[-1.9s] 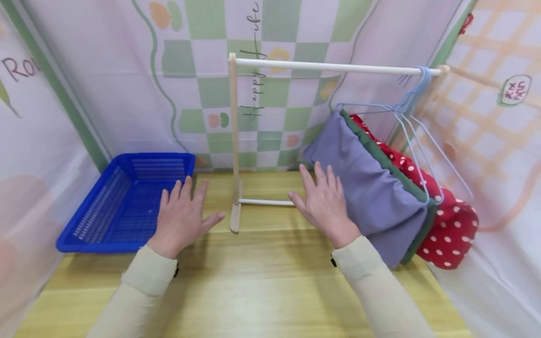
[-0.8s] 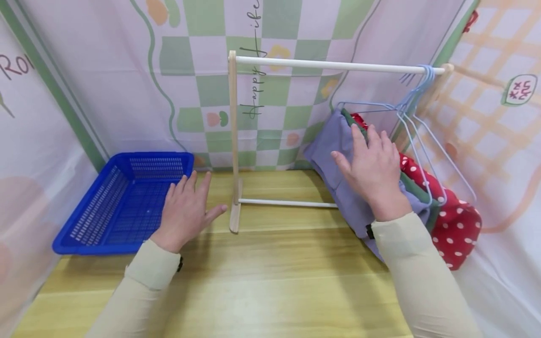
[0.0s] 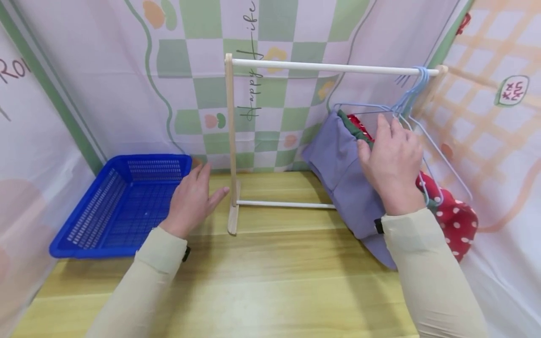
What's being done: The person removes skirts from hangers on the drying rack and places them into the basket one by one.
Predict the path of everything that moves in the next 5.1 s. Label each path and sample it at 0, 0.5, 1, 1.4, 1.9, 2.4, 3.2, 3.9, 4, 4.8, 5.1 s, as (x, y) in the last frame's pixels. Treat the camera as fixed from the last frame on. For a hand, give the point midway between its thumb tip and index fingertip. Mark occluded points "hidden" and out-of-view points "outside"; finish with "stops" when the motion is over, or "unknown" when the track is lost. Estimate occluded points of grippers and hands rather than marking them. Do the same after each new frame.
lavender skirt: (353, 188) (353, 188) (353, 188) (353, 188) (353, 188) (353, 188) (353, 188) (363, 194) (363, 194) (351, 194) (347, 194)
light blue wire hanger: hidden hidden hidden hidden hidden hidden (396, 122) (392, 121) (390, 121) (378, 125) (375, 125)
left hand: (230, 175) (237, 156) (238, 140) (241, 135) (247, 138) stops
right hand: (383, 128) (391, 129) (393, 132) (394, 132) (395, 132) (396, 130) (410, 134) (408, 136) (406, 136) (391, 131) (384, 134)

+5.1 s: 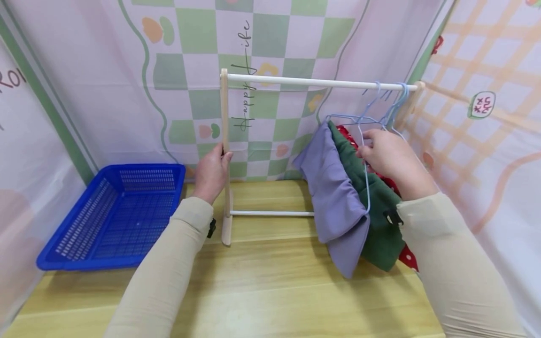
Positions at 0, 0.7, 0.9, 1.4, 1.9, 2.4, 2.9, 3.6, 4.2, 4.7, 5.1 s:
lavender skirt: (336, 197) (330, 197) (327, 197) (321, 197) (316, 197) (310, 197) (306, 197) (300, 197) (295, 197) (292, 197) (290, 197)
light blue wire hanger: (361, 134) (352, 135) (349, 135) (343, 134) (337, 134) (329, 135) (323, 135) (317, 134) (309, 133) (305, 133) (301, 133)
right hand: (370, 143) (362, 148) (358, 149) (352, 147) (346, 139) (340, 139) (333, 140) (326, 139) (320, 139) (316, 140) (313, 140)

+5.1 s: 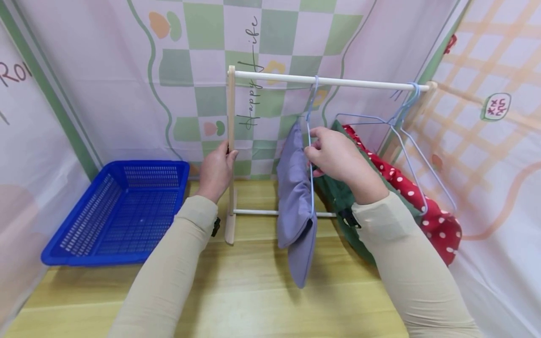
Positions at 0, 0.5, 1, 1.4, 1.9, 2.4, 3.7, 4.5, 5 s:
lavender skirt: (296, 197) (292, 197) (292, 197) (289, 196) (289, 196) (289, 196) (288, 196) (284, 198) (278, 199)
light blue wire hanger: (309, 132) (305, 133) (304, 132) (303, 131) (303, 131) (303, 128) (302, 127) (298, 126) (292, 126)
right hand: (320, 139) (316, 140) (316, 139) (315, 138) (313, 132) (310, 126) (308, 125) (305, 126) (297, 126)

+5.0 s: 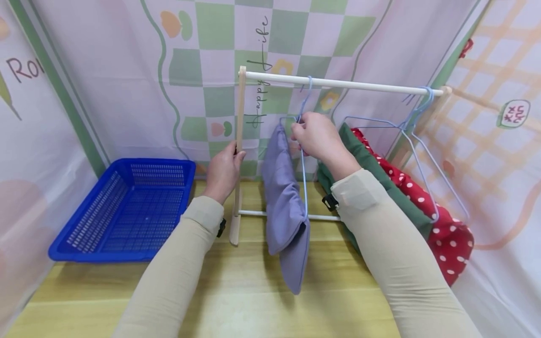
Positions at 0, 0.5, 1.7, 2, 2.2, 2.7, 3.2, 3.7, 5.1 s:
left hand: (254, 149) (254, 150) (255, 148) (255, 148) (255, 147) (251, 146) (261, 162) (273, 190) (274, 206)

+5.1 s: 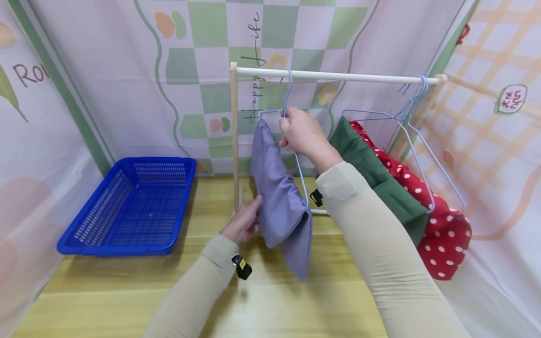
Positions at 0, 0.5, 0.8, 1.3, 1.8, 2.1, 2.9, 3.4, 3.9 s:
left hand: (272, 201) (267, 196) (270, 198) (273, 200) (274, 201) (270, 200) (265, 196) (265, 193) (269, 188)

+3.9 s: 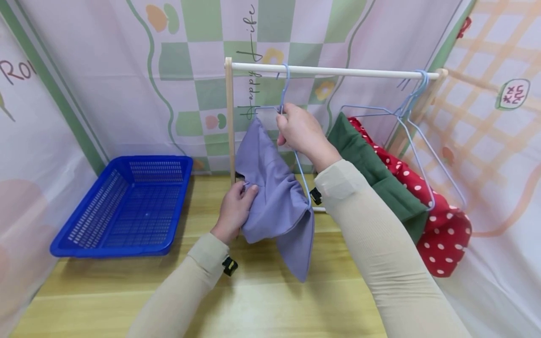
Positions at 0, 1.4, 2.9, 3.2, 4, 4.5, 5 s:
lavender skirt: (274, 193) (274, 192) (270, 193) (268, 193) (264, 189) (259, 186) (255, 184)
left hand: (266, 187) (264, 173) (257, 164) (252, 163) (244, 155) (237, 149) (230, 144)

